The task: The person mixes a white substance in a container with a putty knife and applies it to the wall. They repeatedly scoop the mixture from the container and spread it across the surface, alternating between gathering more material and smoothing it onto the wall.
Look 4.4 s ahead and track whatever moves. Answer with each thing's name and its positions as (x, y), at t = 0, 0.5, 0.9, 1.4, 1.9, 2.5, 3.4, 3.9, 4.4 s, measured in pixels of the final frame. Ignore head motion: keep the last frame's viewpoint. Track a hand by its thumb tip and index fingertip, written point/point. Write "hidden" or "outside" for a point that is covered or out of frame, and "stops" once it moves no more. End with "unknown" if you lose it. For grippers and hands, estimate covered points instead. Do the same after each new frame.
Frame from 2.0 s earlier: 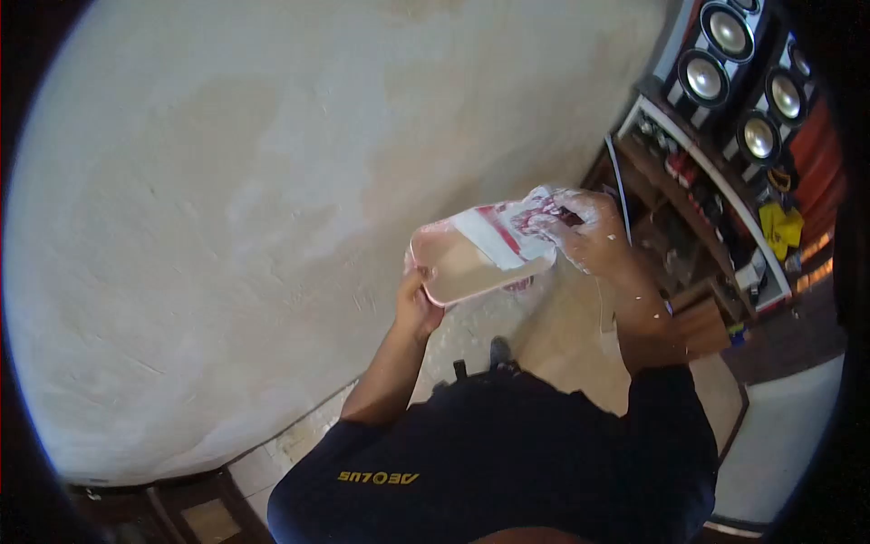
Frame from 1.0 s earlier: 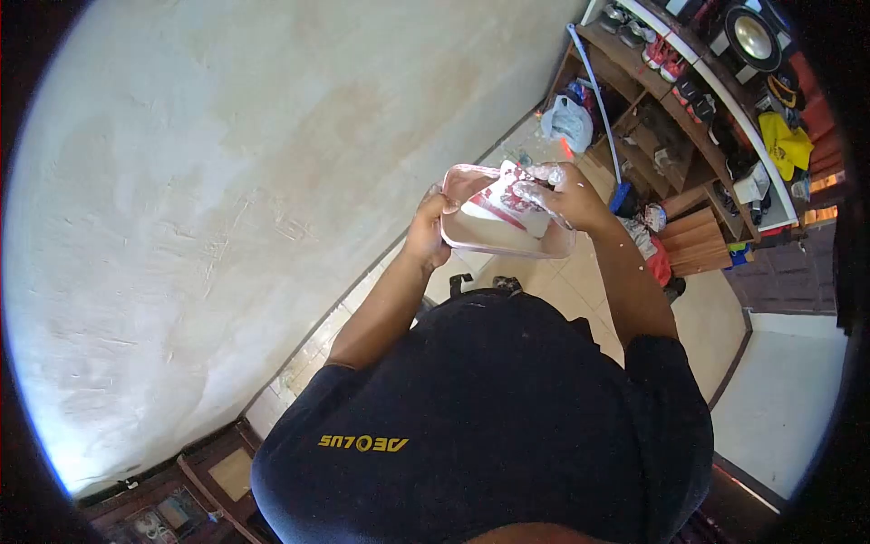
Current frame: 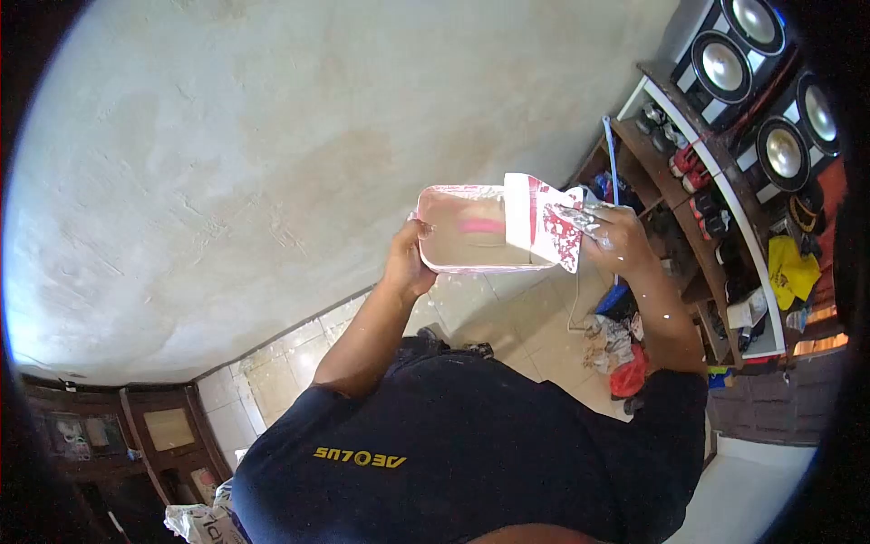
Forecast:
pink rectangular plastic container: (485, 228) (502, 251) (517, 255) (554, 238) (566, 212) (562, 202) (561, 210) (553, 200) (549, 198)
red plaster-coated putty knife: (545, 222) (601, 206) (667, 174) outside outside hidden hidden hidden hidden
left hand: (426, 227)/(453, 209) (418, 271)/(445, 221) (421, 307)/(433, 223) (467, 333)/(453, 224) (524, 315)/(491, 236) (530, 287)/(496, 227) (524, 277)/(502, 229) (527, 276)/(499, 222) (523, 277)/(494, 221)
right hand: (587, 233)/(579, 219) (672, 215)/(662, 200) (722, 207)/(747, 183) (717, 22)/(711, 1) outside outside outside outside outside

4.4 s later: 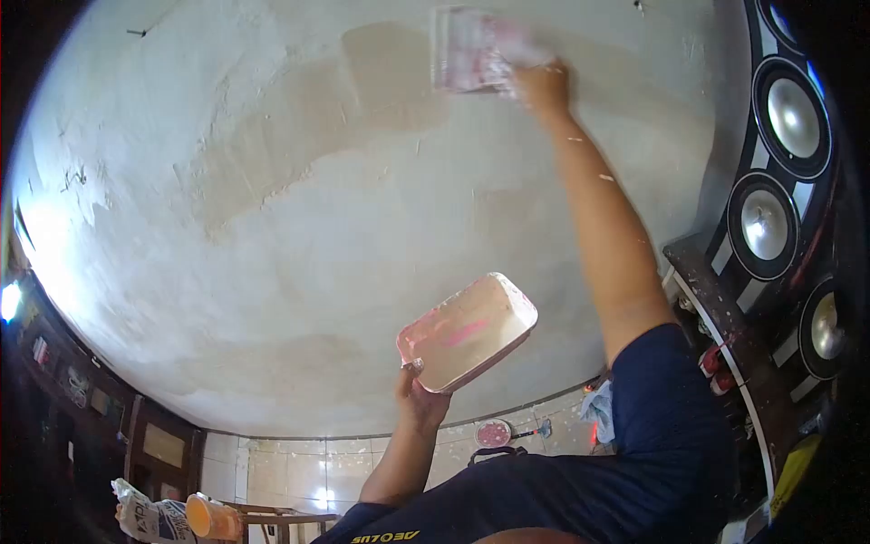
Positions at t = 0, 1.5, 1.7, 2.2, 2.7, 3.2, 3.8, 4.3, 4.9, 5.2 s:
pink rectangular plastic container: (466, 332) (472, 338) (472, 334) (476, 335) (543, 346) (584, 357) (576, 370) (525, 422) outside outside
red plaster-coated putty knife: (478, 52) (626, 114) (635, 90) (660, 123) (574, 320) (596, 353) (582, 364) (520, 426) outside outside
left hand: (417, 364)/(428, 332) (418, 364)/(437, 338) (421, 362)/(437, 334) (424, 364)/(439, 332) (487, 355)/(503, 334) (541, 356)/(551, 343) (541, 377)/(543, 356) (482, 440)/(483, 412) outside outside
right hand: (507, 63)/(509, 64) (633, 130)/(633, 126) (653, 116)/(648, 108) (668, 138)/(669, 137) (598, 322)/(592, 312) (615, 360)/(606, 352) (603, 365)/(593, 361) (540, 426)/(526, 421) outside outside

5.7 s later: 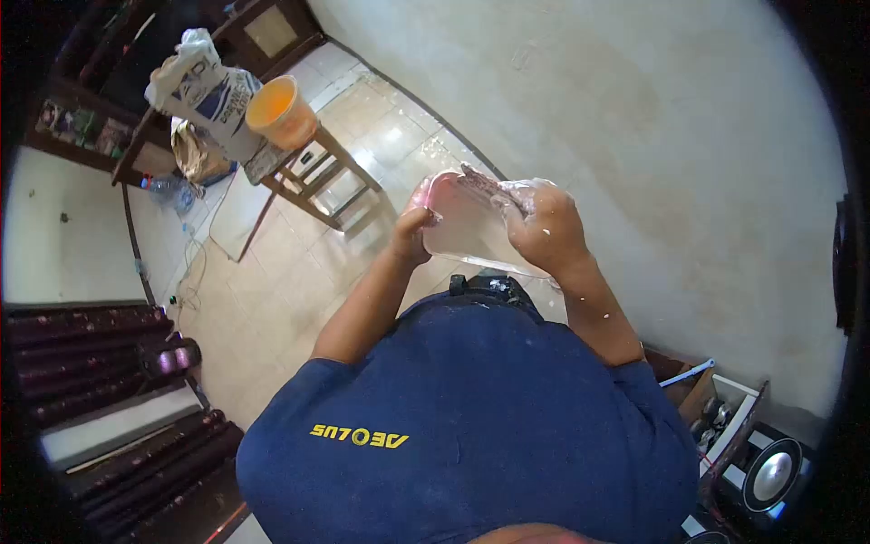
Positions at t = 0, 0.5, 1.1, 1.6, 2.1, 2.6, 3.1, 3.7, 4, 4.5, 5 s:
pink rectangular plastic container: (483, 226) (561, 154) (602, 129) (604, 94) (605, 56) (632, 17) (650, 34) (685, 37) (683, 68) (678, 115) (678, 130)
red plaster-coated putty knife: (489, 186) (558, 155) (607, 134) (630, 104) (636, 65) (712, 43) (729, 35) hidden hidden hidden hidden
left hand: (432, 212)/(453, 175) (510, 125)/(531, 124) (572, 83)/(592, 97) (573, 51)/(595, 69) (564, 6)/(591, 29) outside outside/(637, 16) outside/(666, 17) (629, 23)/(662, 41) (625, 68)/(655, 83) (629, 78)/(655, 97)
right hand: (508, 206)/(503, 195) (575, 170)/(565, 162) (623, 152)/(622, 146) (646, 139)/(650, 126) (659, 115)/(661, 111) (738, 88)/(750, 82) (748, 74)/(752, 61) unknown

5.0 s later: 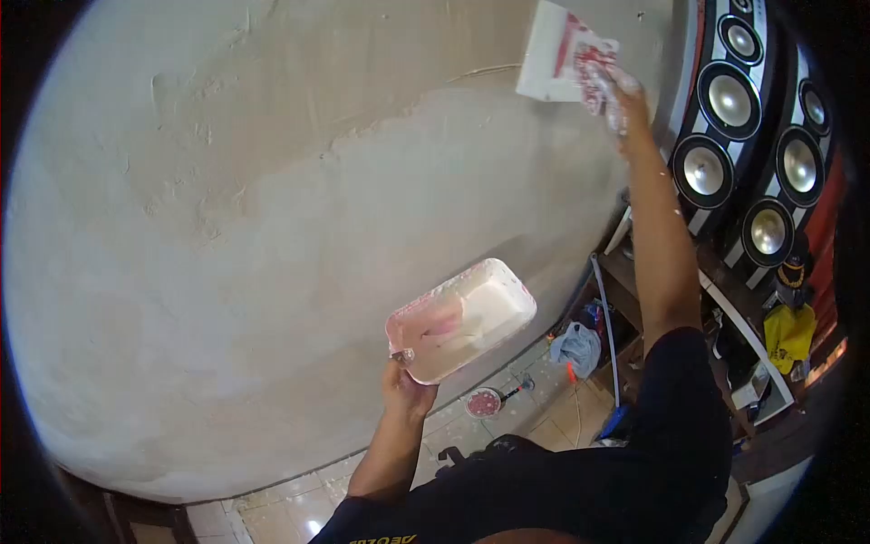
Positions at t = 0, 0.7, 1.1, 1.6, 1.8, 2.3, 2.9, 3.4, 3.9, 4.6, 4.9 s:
pink rectangular plastic container: (461, 321) (462, 310) (475, 291) (486, 280) (488, 274) (487, 278) (485, 279) (498, 278) (495, 292) (488, 301) (485, 301)
red plaster-coated putty knife: (567, 58) (529, 69) (574, 65) (544, 42) (570, 32) (493, 61) (540, 155) (477, 50) (603, 81) (610, 90) (459, 96)
left hand: (402, 353)/(419, 323) (413, 345)/(419, 312) (431, 325)/(434, 297) (447, 313)/(448, 290) (447, 305)/(453, 285) (441, 309)/(449, 290) (450, 310)/(447, 292) (466, 308)/(458, 286) (457, 317)/(453, 295) (443, 323)/(448, 304) (439, 321)/(445, 303)
right hand: (600, 83)/(602, 69) (561, 78)/(551, 72) (583, 69)/(586, 73) (563, 49)/(567, 51) (588, 49)/(584, 46) (518, 65)/(518, 68) (569, 152)/(565, 152) (511, 56)/(513, 60) (621, 95)/(617, 90) (623, 103)/(619, 101) (501, 100)/(504, 100)

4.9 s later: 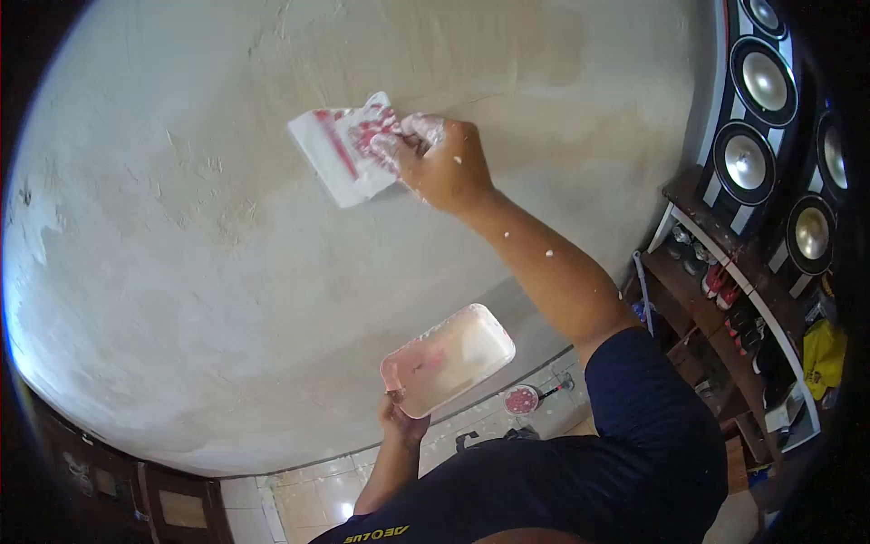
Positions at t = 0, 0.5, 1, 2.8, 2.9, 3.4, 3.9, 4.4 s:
pink rectangular plastic container: (447, 360) (447, 357) (445, 355) (442, 356) (442, 354) (439, 363) (447, 363) (506, 377)
red plaster-coated putty knife: (347, 148) (593, 97) (441, 64) (550, 35) (614, 61) (345, 123) (621, 119) (534, 398)
left hand: (386, 391)/(407, 360) (396, 390)/(408, 361) (391, 389)/(406, 360) (385, 386)/(401, 357) (386, 386)/(403, 357) (384, 390)/(401, 360) (403, 394)/(411, 364) (460, 409)/(467, 382)
right hand: (408, 132)/(421, 125) (615, 115)/(613, 110) (487, 61)/(492, 68) (575, 56)/(585, 54) (630, 70)/(633, 69) (392, 110)/(412, 110) (643, 142)/(639, 134) (569, 404)/(562, 394)

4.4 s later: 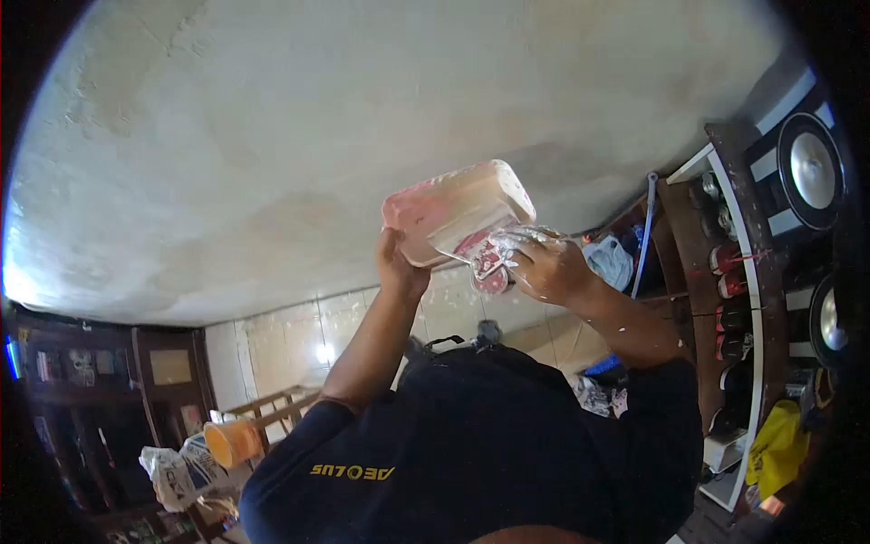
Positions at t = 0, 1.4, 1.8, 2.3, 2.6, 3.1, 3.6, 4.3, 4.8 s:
pink rectangular plastic container: (458, 212) (491, 463) (576, 488) (607, 528) (594, 532) (550, 518) (479, 472) (382, 380) (291, 327)
red plaster-coated putty knife: (476, 242) (589, 471) (589, 538) (645, 531) (621, 523) (568, 522) (484, 506) (399, 398) (278, 333)
left hand: (393, 226)/(416, 204) (462, 483)/(453, 457) (540, 502)/(544, 483) (579, 539)/(586, 517) (570, 540)/(572, 518) (522, 528)/(518, 508) (446, 479)/(439, 457) (353, 398)/(345, 369) (262, 346)/(268, 325)
right hand: (514, 269)/(510, 253) (584, 492)/(589, 485) (598, 543)/(601, 538) (658, 526)/(667, 518) (640, 514)/(646, 508) (581, 514)/(577, 512) (503, 516)/(506, 511) (424, 397)/(421, 392) (294, 325)/(291, 324)

